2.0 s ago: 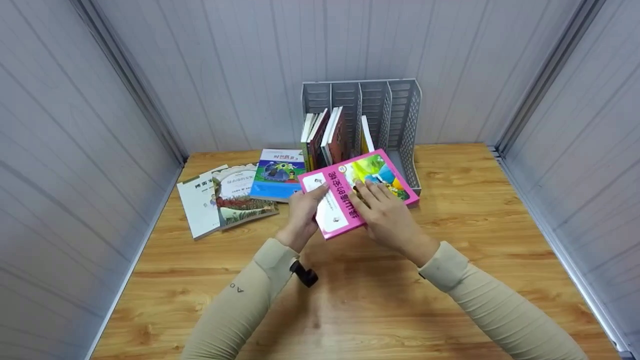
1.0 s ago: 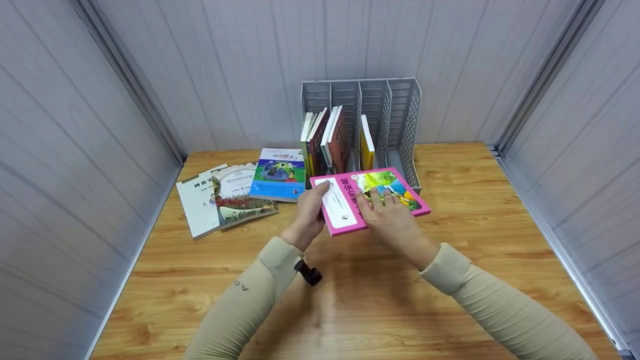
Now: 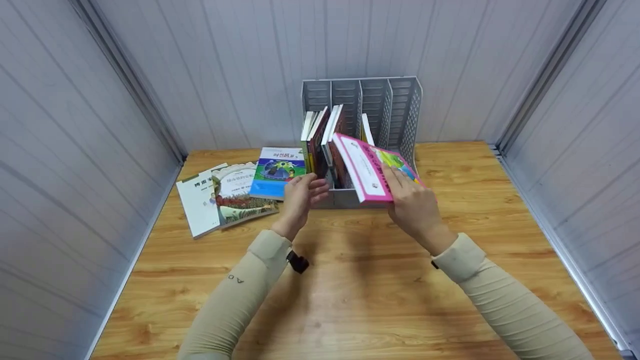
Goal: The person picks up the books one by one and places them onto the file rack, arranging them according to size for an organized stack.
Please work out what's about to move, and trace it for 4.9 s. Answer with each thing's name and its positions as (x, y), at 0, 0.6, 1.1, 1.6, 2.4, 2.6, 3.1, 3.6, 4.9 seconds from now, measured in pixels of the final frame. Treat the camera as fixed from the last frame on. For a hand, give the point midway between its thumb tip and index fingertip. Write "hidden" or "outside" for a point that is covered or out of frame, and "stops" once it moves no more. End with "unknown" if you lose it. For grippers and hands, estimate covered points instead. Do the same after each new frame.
pink book: (378, 171) (401, 139) (407, 140) (407, 135) (396, 137) (394, 139) (388, 142) (382, 146) (379, 150)
left hand: (313, 173) (311, 173) (318, 179) (323, 185) (320, 192) stops
right hand: (380, 176) (399, 161) (402, 152) (400, 144) (388, 147) (387, 150) (380, 154) (375, 167) (375, 173)

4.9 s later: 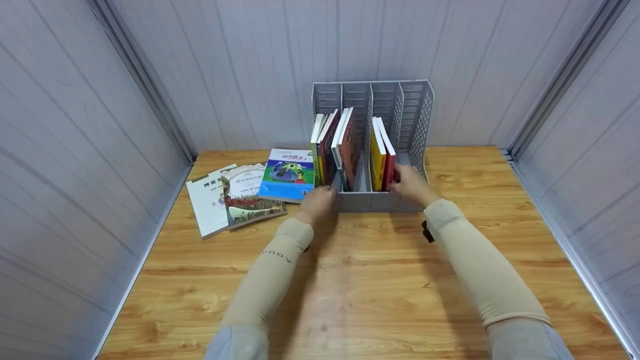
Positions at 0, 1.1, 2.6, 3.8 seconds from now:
left hand: (329, 195) (273, 190) (264, 188) (275, 183)
right hand: (384, 177) (388, 193) stops

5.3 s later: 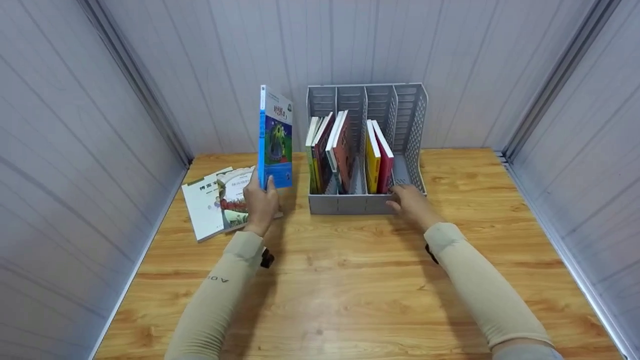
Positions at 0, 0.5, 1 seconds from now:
blue and white book: (276, 138) (275, 136) (301, 141)
right hand: (386, 195) (391, 179) (385, 168)

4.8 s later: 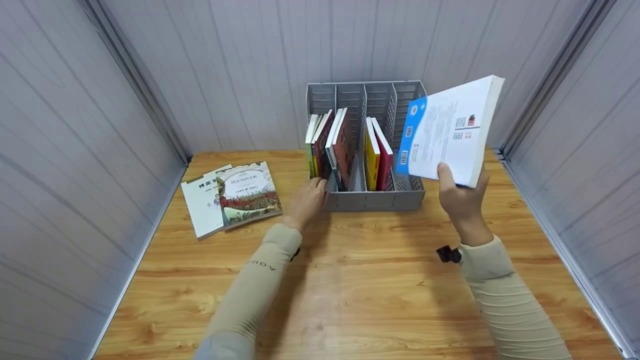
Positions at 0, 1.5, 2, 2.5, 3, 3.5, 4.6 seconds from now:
blue and white book: (448, 134) (420, 144) (413, 145) (408, 144) (406, 143) stops
right hand: (447, 147) (418, 156) (413, 153) (406, 149) (403, 146) (395, 143) (396, 148)

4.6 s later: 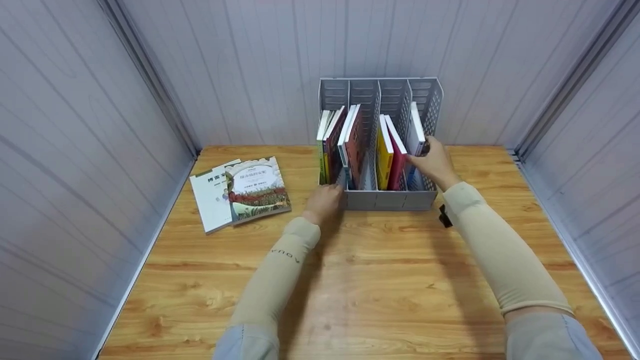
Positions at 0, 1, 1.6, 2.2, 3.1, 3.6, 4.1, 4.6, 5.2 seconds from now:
left hand: (334, 191) (335, 191) (335, 191) (327, 182) (246, 189) (245, 205) (250, 205) (248, 205) (245, 202)
right hand: (409, 147) (409, 183) (405, 193) stops

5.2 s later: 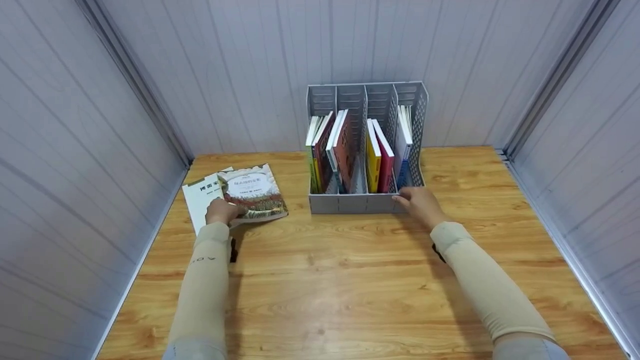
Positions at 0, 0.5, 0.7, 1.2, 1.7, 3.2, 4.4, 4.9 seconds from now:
book with flower field cover: (252, 195) (255, 194) (254, 194) (255, 193) (257, 187) (249, 154) (265, 139) (289, 135)
left hand: (237, 209) (240, 204) (232, 202) (237, 204) (242, 200) (246, 180) (255, 174) (266, 171)
right hand: (391, 197) (392, 198) (392, 198) (392, 198) (392, 198) (396, 187) (399, 168) (389, 166)

